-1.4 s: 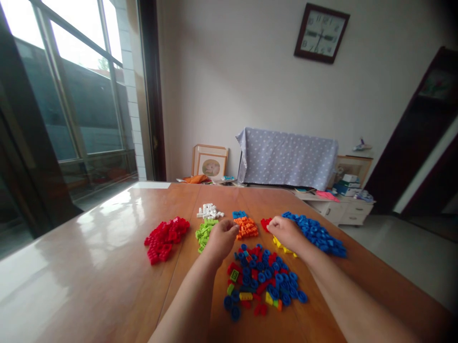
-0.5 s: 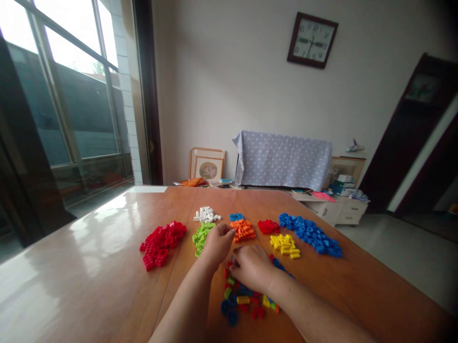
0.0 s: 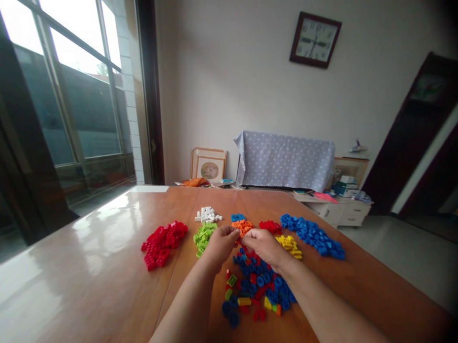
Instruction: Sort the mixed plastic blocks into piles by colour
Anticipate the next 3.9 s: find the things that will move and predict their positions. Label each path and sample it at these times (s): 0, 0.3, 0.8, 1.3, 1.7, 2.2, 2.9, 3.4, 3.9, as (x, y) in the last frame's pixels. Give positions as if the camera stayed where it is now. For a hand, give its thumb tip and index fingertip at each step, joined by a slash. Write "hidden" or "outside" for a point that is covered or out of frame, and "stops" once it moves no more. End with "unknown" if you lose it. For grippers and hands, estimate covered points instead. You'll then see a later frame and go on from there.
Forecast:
small red block: (241, 239) (243, 238) (267, 218) hidden hidden hidden hidden hidden hidden
left hand: (243, 233)/(240, 238) (246, 235)/(241, 240) (240, 229)/(239, 234) (240, 229)/(238, 234) (240, 231)/(239, 236) (257, 263)/(262, 259) (249, 264)/(249, 268) stops
right hand: (242, 238)/(248, 246) (240, 243)/(243, 245) (268, 223)/(269, 225) (272, 220)/(272, 221) (274, 227)/(272, 230) (267, 263)/(262, 264) (259, 260)/(263, 259) (267, 253)/(264, 255) (271, 257)/(266, 256)

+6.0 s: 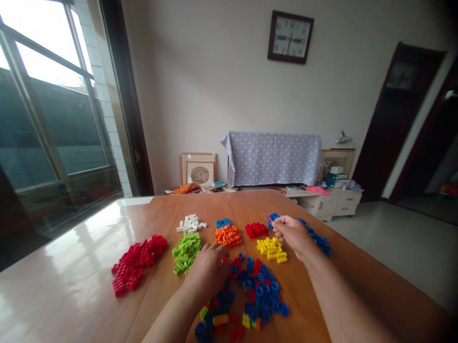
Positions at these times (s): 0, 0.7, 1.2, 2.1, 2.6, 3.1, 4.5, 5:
pile of yellow blocks: (271, 249) (271, 249) (271, 249) (270, 248) (269, 246) (274, 253) (273, 252) (277, 259)
left hand: (227, 261)/(230, 261) (228, 262)/(230, 263) (229, 260)/(231, 263) (231, 263)/(231, 266) (233, 266)/(232, 268) stops
right hand: (272, 222)/(275, 226) (278, 224)/(278, 227) (276, 234)/(272, 234) (260, 237)/(266, 241) (259, 243)/(263, 242) (265, 250)/(270, 251) (262, 247)/(264, 234) (277, 231)/(274, 226)

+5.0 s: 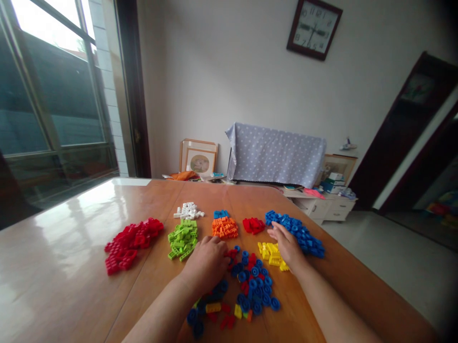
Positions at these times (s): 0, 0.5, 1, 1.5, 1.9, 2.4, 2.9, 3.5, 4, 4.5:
blue round block: hidden hidden hidden hidden hidden hidden (243, 266) (282, 228) (285, 216) hidden
left hand: (228, 259)/(227, 260) (227, 258)/(226, 260) (223, 252)/(222, 253) (209, 239)/(210, 240) (209, 242)/(213, 243) (232, 279)/(240, 273) (233, 274)/(239, 272) (237, 258)/(234, 258) (231, 252)/(231, 258) (231, 250)/(232, 256)
right hand: (275, 228)/(271, 223) (278, 226)/(273, 222) (290, 222)/(280, 222) (290, 225)/(285, 221) (261, 248)/(259, 253) (256, 289)/(256, 287) (246, 282)/(243, 276) (280, 231)/(279, 231) (283, 217)/(284, 216) (283, 212)/(283, 209)

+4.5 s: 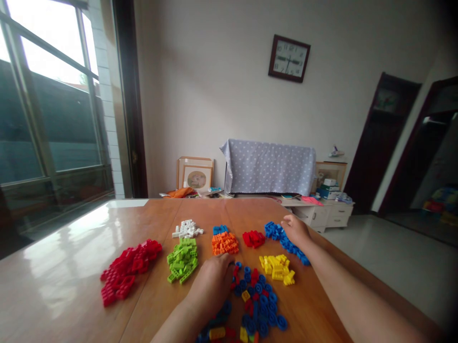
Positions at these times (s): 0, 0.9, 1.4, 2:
blue round block: hidden (263, 232) (283, 230) hidden
left hand: (233, 266)/(234, 273) (236, 265)/(237, 251) (231, 262)/(233, 252) (230, 274)/(235, 274)
right hand: (282, 223)/(282, 219) (268, 230)/(270, 233) (281, 224)/(285, 224) (261, 267)/(259, 266)

